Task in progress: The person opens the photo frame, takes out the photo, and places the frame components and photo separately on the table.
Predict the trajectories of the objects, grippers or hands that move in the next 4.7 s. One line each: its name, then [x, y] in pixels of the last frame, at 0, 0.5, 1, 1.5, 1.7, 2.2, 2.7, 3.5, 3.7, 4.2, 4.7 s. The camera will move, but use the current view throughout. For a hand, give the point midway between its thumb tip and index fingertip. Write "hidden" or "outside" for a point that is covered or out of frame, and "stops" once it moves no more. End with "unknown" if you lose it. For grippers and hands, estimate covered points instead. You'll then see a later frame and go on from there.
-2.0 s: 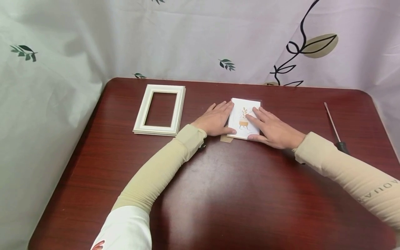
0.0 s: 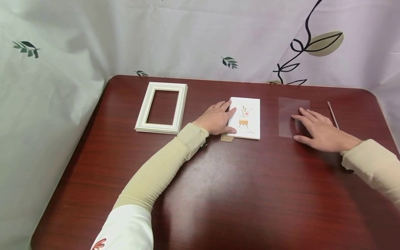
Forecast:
clear plastic sheet: [294, 118] [304, 118] [309, 115] stops
white photo card with plant print: [244, 118] [244, 118] [244, 118] [244, 118] [244, 118] [244, 119] [249, 119] [260, 116] [262, 115] [268, 114] hidden
brown cardboard frame backing: [227, 138] [227, 138] [227, 138] [227, 138] [227, 138] [226, 137] [227, 136] [230, 115] [227, 115] [224, 113] hidden
right hand: [294, 127] [305, 128] [305, 122] [269, 115] [256, 115] [238, 119] [243, 121] [253, 119] [256, 119] [262, 118] unknown

